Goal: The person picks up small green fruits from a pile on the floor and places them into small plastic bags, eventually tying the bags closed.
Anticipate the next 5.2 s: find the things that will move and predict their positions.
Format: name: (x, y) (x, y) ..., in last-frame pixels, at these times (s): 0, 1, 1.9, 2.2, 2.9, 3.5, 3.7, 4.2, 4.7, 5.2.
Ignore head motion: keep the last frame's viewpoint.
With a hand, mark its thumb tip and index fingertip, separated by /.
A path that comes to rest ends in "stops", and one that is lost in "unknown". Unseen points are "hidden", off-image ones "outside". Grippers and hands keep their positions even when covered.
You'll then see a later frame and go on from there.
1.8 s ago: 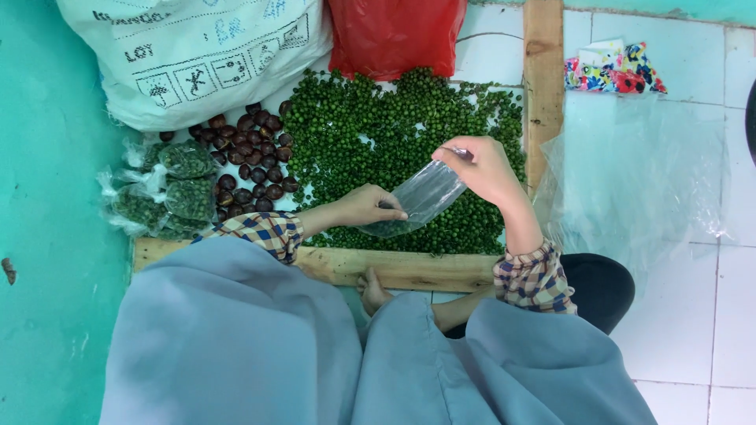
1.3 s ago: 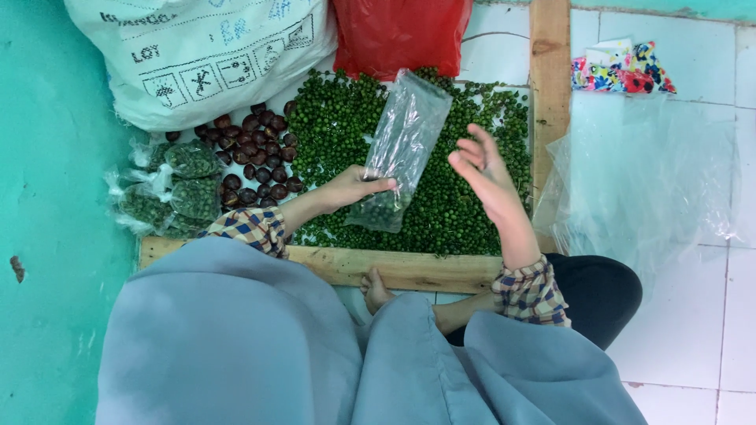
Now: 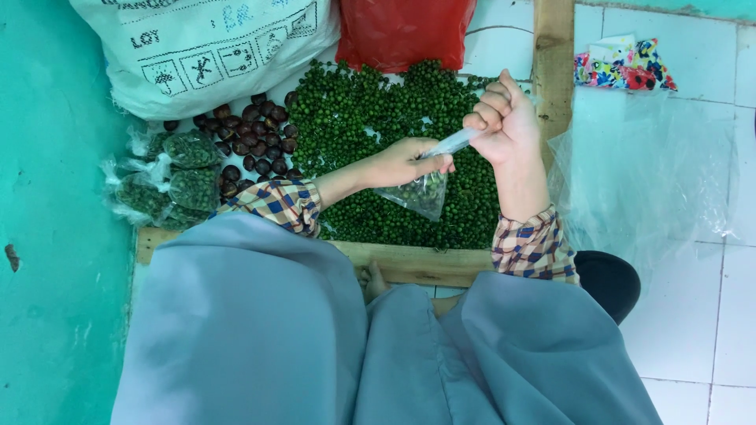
clear plastic bag of green fruits: (425, 183) (434, 169) (445, 150) (452, 143) (435, 190) (402, 209) (417, 192) (430, 175) (430, 184) (428, 176)
left hand: (450, 158)/(452, 171) (435, 163)/(440, 152) (444, 125)/(453, 138) (452, 132)/(450, 138) (459, 146)/(471, 160) (424, 218)/(405, 185) (432, 163)/(410, 149) (430, 155)/(436, 154) (430, 160)/(438, 151) (431, 166)/(433, 147)
right hand: (502, 69)/(510, 102) (422, 140)/(434, 138) (460, 136)/(463, 133) (481, 136)/(469, 131) (457, 145)/(459, 149) (420, 189)/(406, 182) (451, 172)/(443, 162) (441, 159)/(455, 146) (444, 155)/(450, 150) (439, 152)/(450, 153)

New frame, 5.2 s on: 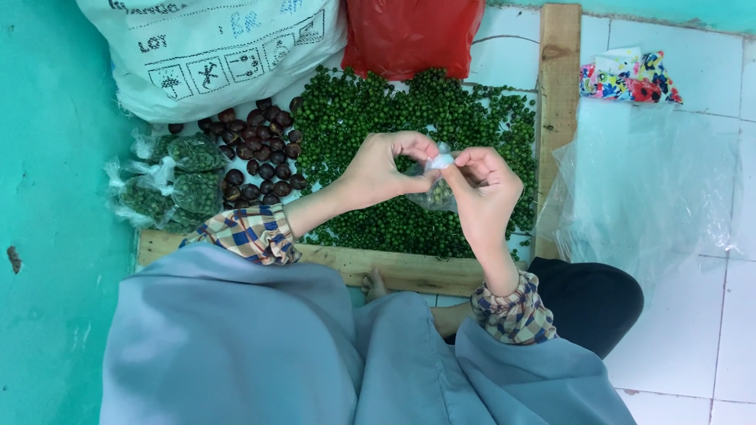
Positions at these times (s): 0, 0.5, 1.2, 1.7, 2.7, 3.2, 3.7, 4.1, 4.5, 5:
clear plastic bag of green fruits: (435, 187) (425, 181) (435, 184) (432, 180) (423, 209) (425, 205) (422, 184) (455, 169) (437, 173) (437, 173)
left hand: (438, 177)/(440, 158) (426, 157)/(438, 153) (436, 170)/(447, 169) (430, 172)/(434, 149) (440, 181)/(442, 165) (459, 175)/(451, 176) (431, 134)/(440, 140) (444, 173)/(445, 155) (424, 158)/(423, 164) (441, 172)/(439, 164)
right hand: (446, 163)/(457, 165) (442, 160)/(461, 154) (455, 158)/(458, 157) (430, 181)/(436, 168) (461, 166)/(453, 169) (490, 140)/(482, 143) (409, 227)/(428, 159) (431, 193)/(455, 166) (440, 178)/(441, 155) (456, 162)/(444, 157)

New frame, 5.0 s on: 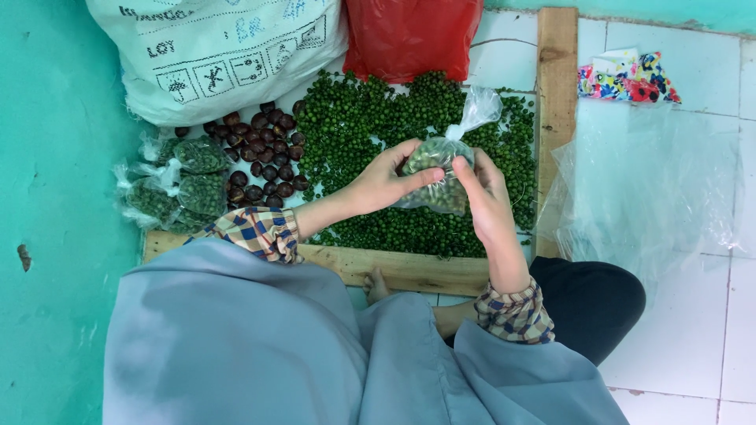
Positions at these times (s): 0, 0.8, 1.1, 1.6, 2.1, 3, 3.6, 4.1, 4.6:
clear plastic bag of green fruits: (439, 171) (435, 158) (444, 163) (446, 173) (418, 171) (259, 189) (196, 183) (210, 175) (219, 171)
left hand: (443, 170)/(441, 163) (436, 161)/(426, 150) (437, 181)/(440, 172) (438, 184)/(447, 177) (409, 150)/(418, 152) (262, 213)/(250, 196) (205, 203)/(190, 206) (212, 201)/(188, 187) (232, 205)/(202, 183)
right hand: (458, 161)/(446, 156) (431, 183)/(437, 166) (440, 186)/(451, 157) (447, 166)/(447, 160) (431, 145)/(434, 141) (266, 195)/(254, 172) (200, 180)/(185, 165) (221, 183)/(201, 151) (222, 178)/(205, 147)

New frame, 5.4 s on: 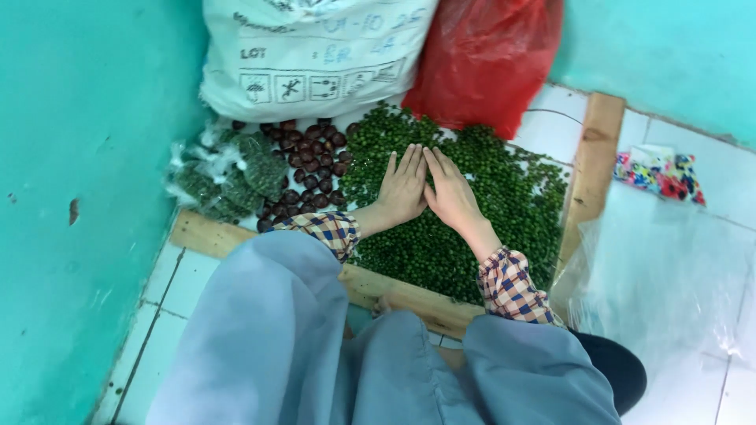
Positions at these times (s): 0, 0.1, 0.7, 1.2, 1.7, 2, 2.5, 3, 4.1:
empty clear plastic bag: hidden hidden hidden hidden hidden (577, 281) (616, 284) (587, 238) (455, 232)
left hand: (426, 196)/(426, 153) (453, 200)/(455, 160) (573, 270)/(584, 241) (571, 299)/(590, 277) (576, 288)/(587, 275) (578, 272)/(578, 270) (602, 255)/(612, 256) (575, 216)/(561, 216) (452, 205)/(452, 209)
right hand: (423, 180)/(425, 148) (454, 191)/(461, 159) (590, 273)/(615, 254) (592, 292)/(621, 281) (577, 291)/(580, 283) (589, 285)/(591, 284) (655, 307)/(646, 304) (641, 287)/(647, 284) (476, 224)/(470, 224)

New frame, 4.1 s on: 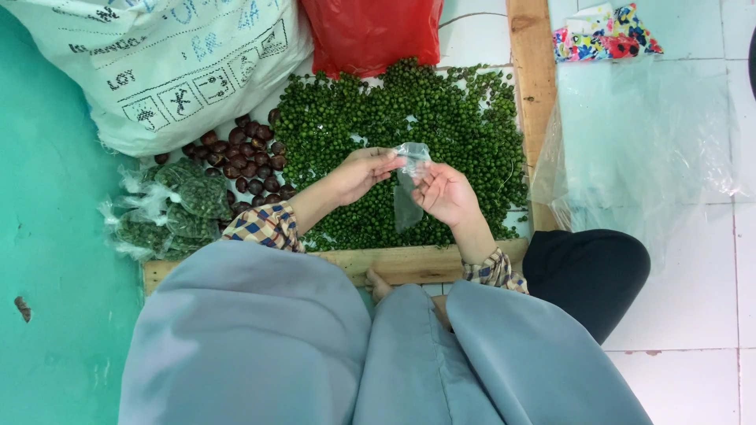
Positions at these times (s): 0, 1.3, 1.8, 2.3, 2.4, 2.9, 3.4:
empty clear plastic bag: (410, 179) (399, 158) (363, 111) (365, 122) (372, 121) (384, 133) (389, 131)
handful of small green fruits: hidden hidden hidden hidden (457, 166) (450, 162) (447, 153)
left hand: (396, 154)/(400, 157) (397, 162)/(397, 169) (373, 133)/(363, 129) (371, 129)/(369, 134) (380, 127)/(378, 134) (391, 141)/(388, 146) (384, 138)/(381, 139)
right hand: (427, 163)/(422, 166) (428, 156)/(425, 169) (445, 133)/(462, 121) (459, 174)/(459, 162) (452, 174)/(452, 160) (446, 153)/(443, 137) (454, 147)/(446, 142)

